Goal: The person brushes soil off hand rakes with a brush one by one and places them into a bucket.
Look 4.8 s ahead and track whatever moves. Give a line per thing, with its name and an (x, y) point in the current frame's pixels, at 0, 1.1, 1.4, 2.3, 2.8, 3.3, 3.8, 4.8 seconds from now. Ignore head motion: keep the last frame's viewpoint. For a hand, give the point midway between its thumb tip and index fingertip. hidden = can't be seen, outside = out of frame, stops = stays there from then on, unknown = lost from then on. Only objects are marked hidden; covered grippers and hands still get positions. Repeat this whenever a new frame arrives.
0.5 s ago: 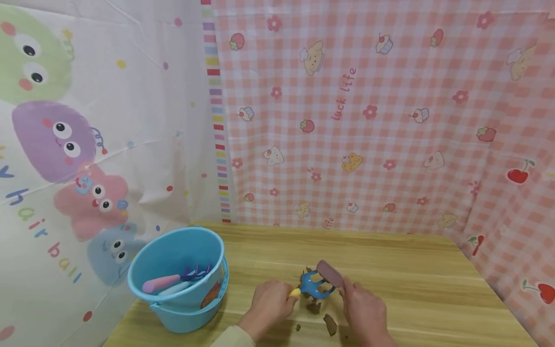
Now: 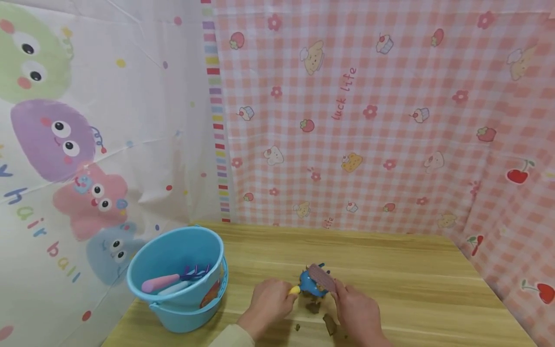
blue hand rake with yellow handle: (298, 288) (294, 285) (295, 282) (286, 271) (272, 258) (228, 245) (189, 248) (183, 268)
pink brush: (328, 282) (344, 278) (334, 278) (376, 272) (385, 283) (387, 285) stops
left hand: (290, 293) (286, 291) (286, 287) (279, 275) (262, 259) (208, 241) (178, 246) (172, 260)
right hand: (333, 281) (344, 280) (335, 281) (373, 275) (382, 287) (384, 288) (382, 288) (381, 292)

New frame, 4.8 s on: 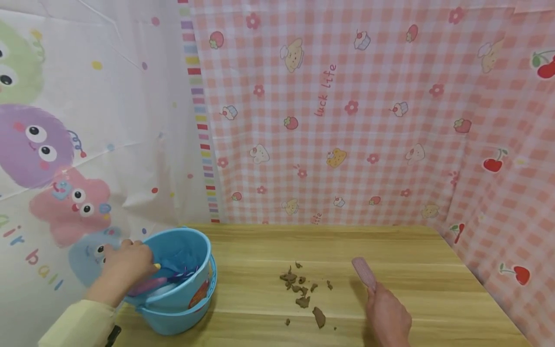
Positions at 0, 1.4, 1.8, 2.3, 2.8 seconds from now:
pink brush: (369, 280) (368, 277) (365, 275) (362, 278) (349, 280)
left hand: (158, 262) (174, 248) (207, 235) (257, 248) (262, 269)
right hand: (367, 284) (366, 282) (364, 281) (360, 286) (349, 294)

